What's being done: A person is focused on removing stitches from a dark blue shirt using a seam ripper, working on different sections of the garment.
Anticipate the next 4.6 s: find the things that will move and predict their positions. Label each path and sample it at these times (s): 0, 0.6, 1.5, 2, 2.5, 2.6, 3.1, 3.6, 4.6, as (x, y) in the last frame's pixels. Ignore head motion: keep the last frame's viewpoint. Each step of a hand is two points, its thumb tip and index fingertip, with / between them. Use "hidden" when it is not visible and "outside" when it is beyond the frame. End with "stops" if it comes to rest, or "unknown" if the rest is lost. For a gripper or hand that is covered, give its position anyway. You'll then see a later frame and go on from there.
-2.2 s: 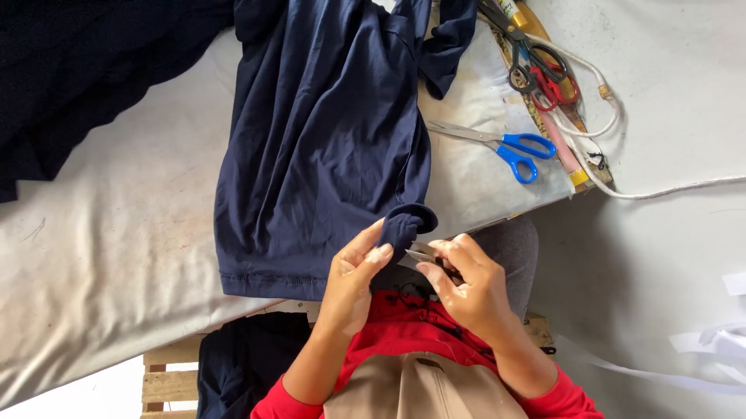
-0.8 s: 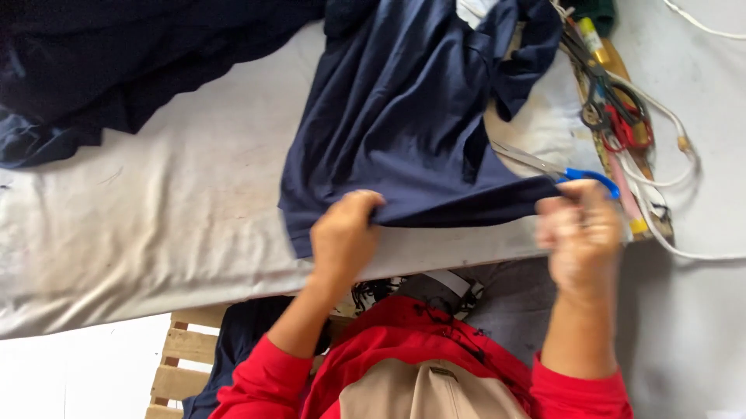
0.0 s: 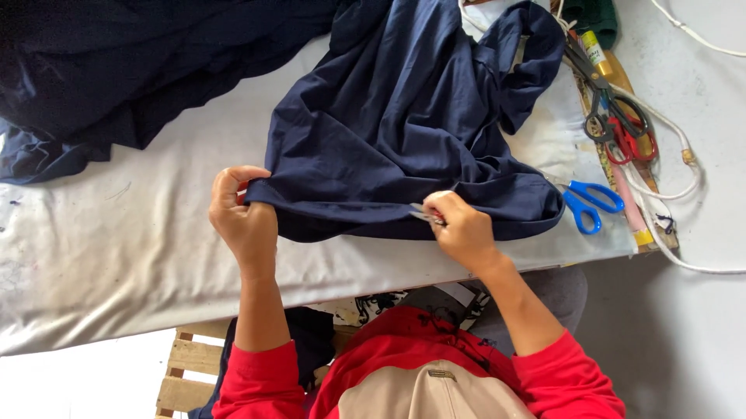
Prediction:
navy blue shirt: (402, 128) (439, 150) (428, 136) (403, 144) (393, 28) (394, 63) (394, 85) stops
small red thread snips: (428, 215) (717, 211) (550, 228) (715, 213) (619, 218) (603, 219) (539, 222) (586, 282) (628, 267)
left hand: (254, 196)/(269, 180) (252, 210)/(266, 190) (392, 191)/(395, 180) (80, 140)/(104, 96) (117, 38)/(132, 36) (139, 77)/(139, 67) (241, 161)/(219, 141) (242, 158)/(237, 142) (238, 151)/(237, 138)
right hand: (434, 219)/(427, 209) (673, 201)/(683, 204) (538, 244)/(548, 222) (683, 227)/(680, 201) (675, 186)/(658, 140) (583, 210)/(571, 169) (537, 229)/(521, 218) (565, 281)/(542, 274) (604, 262)/(579, 262)

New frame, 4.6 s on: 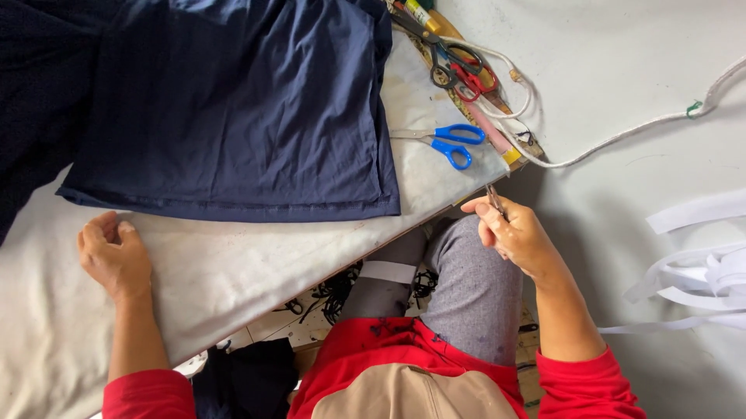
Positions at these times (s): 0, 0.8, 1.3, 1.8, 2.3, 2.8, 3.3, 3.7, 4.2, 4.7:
navy blue shirt: (239, 105) (239, 105) (239, 105) (239, 105) (239, 105) (246, 127) (236, 129) (235, 134) (243, 126) (212, 111)
small red thread snips: (497, 203) (511, 210) (446, 287) (523, 255) (426, 154) (417, 121) (418, 114) (452, 105) stops
blue-handled scissors: (437, 140) (437, 140) (437, 140) (437, 140) (437, 140) (437, 140) (437, 140) (436, 156) (408, 104) (322, 7)
short white fabric strip: (387, 271) (387, 271) (419, 287) (489, 253) hidden hidden hidden hidden hidden hidden
left hand: (119, 228)/(113, 216) (114, 214)/(110, 202) (117, 211)/(113, 200) (125, 231)/(122, 220) (384, 253)/(392, 243) (371, 241)/(379, 232) (302, 226)/(315, 262) (310, 228)/(317, 252) (316, 232)/(309, 247) (175, 223)/(176, 250)
right hand: (479, 206)/(465, 213) (495, 211)/(477, 219) (433, 288)/(434, 288) (506, 260)/(514, 271) (419, 162)/(420, 147) (385, 223)/(389, 216) (429, 128)/(428, 120) (470, 182)/(472, 166) (424, 148)/(428, 146) (350, 45)/(360, 33)

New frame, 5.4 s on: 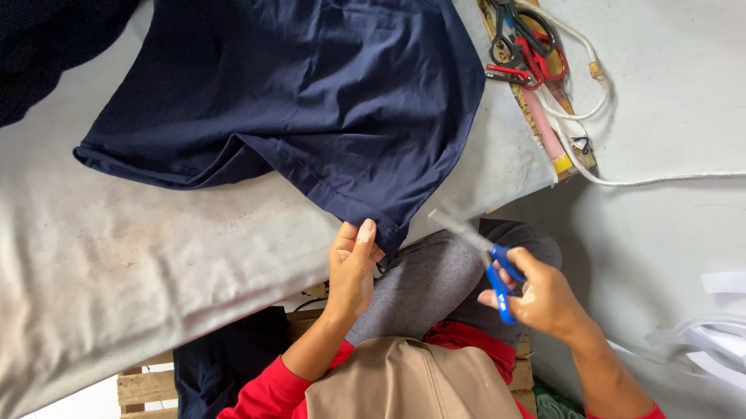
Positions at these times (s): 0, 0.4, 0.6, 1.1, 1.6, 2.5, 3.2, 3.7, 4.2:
navy blue shirt: (303, 99) (311, 96) (313, 92) (321, 94) (313, 94) (324, 93) (311, 96) stops
blue-handled scissors: (486, 251) (484, 266) (492, 266) (496, 269) (502, 272) (506, 269) (490, 265) (485, 260) (473, 255)
left hand: (370, 229)/(375, 220) (384, 244)/(372, 215) (381, 249)/(368, 217) (402, 251)/(378, 208) (400, 254)/(389, 227) (421, 254)/(414, 225) (395, 255)/(383, 230) (390, 246)/(375, 221) (393, 239)/(375, 213)
right hand: (480, 295)/(495, 268) (485, 290)/(503, 268) (494, 291)/(509, 270) (491, 298)/(510, 279) (493, 302)/(514, 285) (508, 288)/(541, 291) (494, 292)/(510, 272) (497, 287)/(509, 270) (498, 279)/(505, 263)

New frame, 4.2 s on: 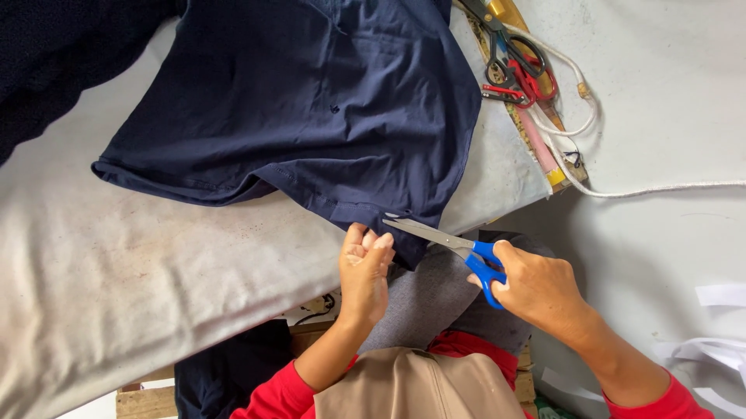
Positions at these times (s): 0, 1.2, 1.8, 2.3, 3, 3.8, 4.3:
blue-handled scissors: (465, 248) (455, 240) (444, 234) (432, 230) (430, 226) (405, 217) (398, 216)
left hand: (389, 241)/(372, 217) (393, 244)/(372, 220) (376, 230)/(355, 206) (365, 229)/(345, 208) (345, 218)/(321, 195) (346, 216)/(318, 190) (340, 215)/(309, 189)
right hand: (491, 277)/(497, 262) (489, 271)/(490, 250) (475, 262)/(477, 244) (464, 257)/(468, 238) (460, 254)/(462, 233) (435, 245)/(438, 225) (420, 244)/(431, 224)

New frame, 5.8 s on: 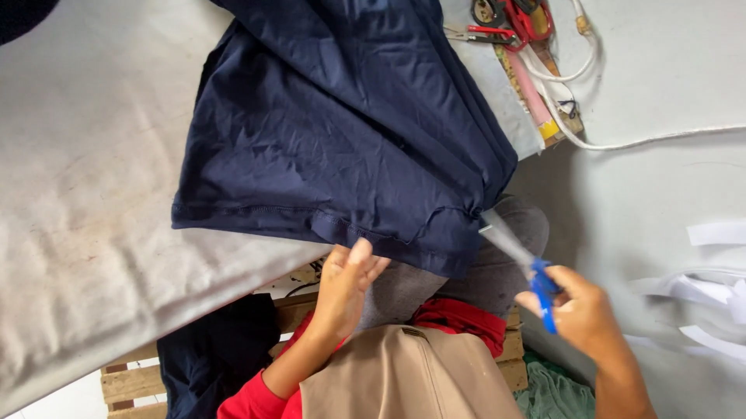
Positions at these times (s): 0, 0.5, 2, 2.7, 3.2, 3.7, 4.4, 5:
navy blue shirt: (344, 128) (343, 133) (355, 121) (351, 120) (361, 118) (364, 118) (359, 120) (356, 123)
blue-handled scissors: (528, 264) (478, 272) (466, 254) (470, 252) (461, 245) (447, 238) (445, 240) (441, 235)
left hand: (362, 244)/(348, 264) (372, 252)/(355, 277) (361, 250)/(366, 230) (356, 238)/(367, 212) (355, 243)/(359, 223) (347, 242)/(345, 216) (330, 228)/(322, 254) (324, 231)/(314, 260)
right hand: (521, 304)/(530, 281) (487, 298)/(513, 283) (477, 276)/(495, 266) (493, 272)/(503, 266) (490, 262)/(493, 260) (474, 257)/(480, 250) (454, 264)/(483, 252) (454, 260)/(482, 250)

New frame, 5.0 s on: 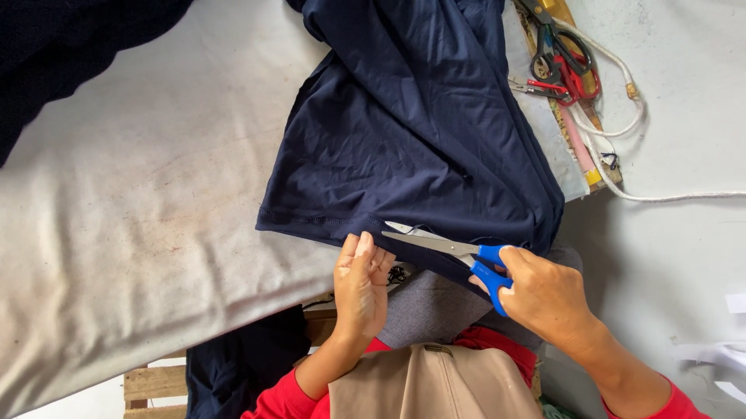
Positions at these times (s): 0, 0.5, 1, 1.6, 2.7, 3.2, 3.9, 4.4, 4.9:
navy blue shirt: (410, 140) (409, 139) (405, 137) (410, 136) (422, 125) (413, 137) (464, 144) (442, 154) (437, 161)
blue-handled scissors: (471, 254) (460, 251) (451, 246) (400, 195) (502, 218) (574, 227) (711, 249) (534, 289) (527, 302)
left hand: (368, 236)/(356, 263) (368, 239)/(361, 265) (372, 243)/(361, 270) (363, 243)/(353, 266) (447, 244)/(451, 259) (403, 224)/(416, 211) (354, 163)/(372, 155) (314, 113)/(348, 113) (393, 231)/(369, 243)
right hand: (481, 279)/(511, 271) (468, 278)/(491, 260) (460, 264)/(483, 259) (414, 228)/(414, 205) (466, 245)/(476, 235) (548, 233)/(560, 251) (671, 224)/(689, 222) (500, 310)/(511, 303) (511, 342)/(507, 321)

